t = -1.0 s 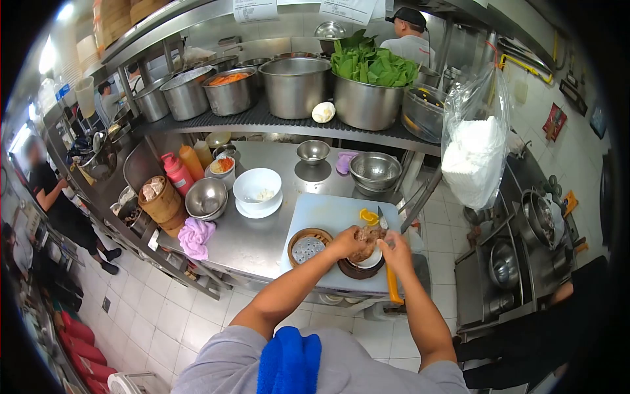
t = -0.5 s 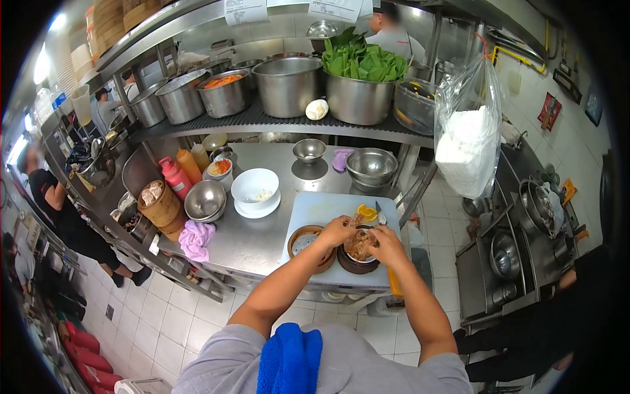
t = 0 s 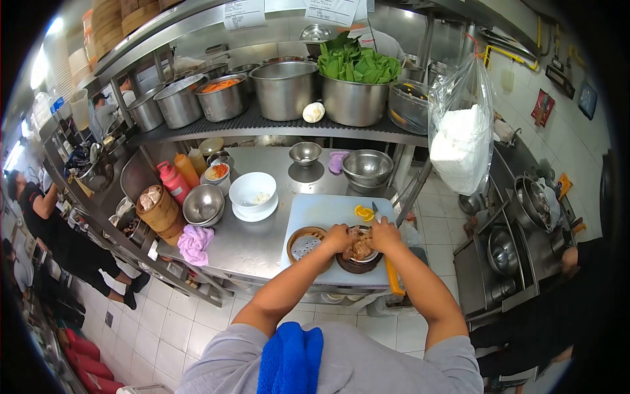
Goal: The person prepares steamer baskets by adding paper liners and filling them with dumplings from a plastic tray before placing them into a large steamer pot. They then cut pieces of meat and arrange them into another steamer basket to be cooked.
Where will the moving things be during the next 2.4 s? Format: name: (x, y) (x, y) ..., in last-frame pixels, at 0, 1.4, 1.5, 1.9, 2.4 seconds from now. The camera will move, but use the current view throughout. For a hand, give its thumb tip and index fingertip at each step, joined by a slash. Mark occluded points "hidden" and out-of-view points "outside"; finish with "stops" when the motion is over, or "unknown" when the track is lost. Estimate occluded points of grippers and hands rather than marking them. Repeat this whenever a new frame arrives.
bunch of browned meat pieces: (361, 245) (372, 237) stops
left hand: (355, 238)/(347, 229) (363, 235)/(355, 220) (363, 237)/(356, 222) (358, 243)/(361, 229) (363, 243)/(370, 232)
right hand: (367, 244)/(375, 223) (376, 233)/(382, 227) stops

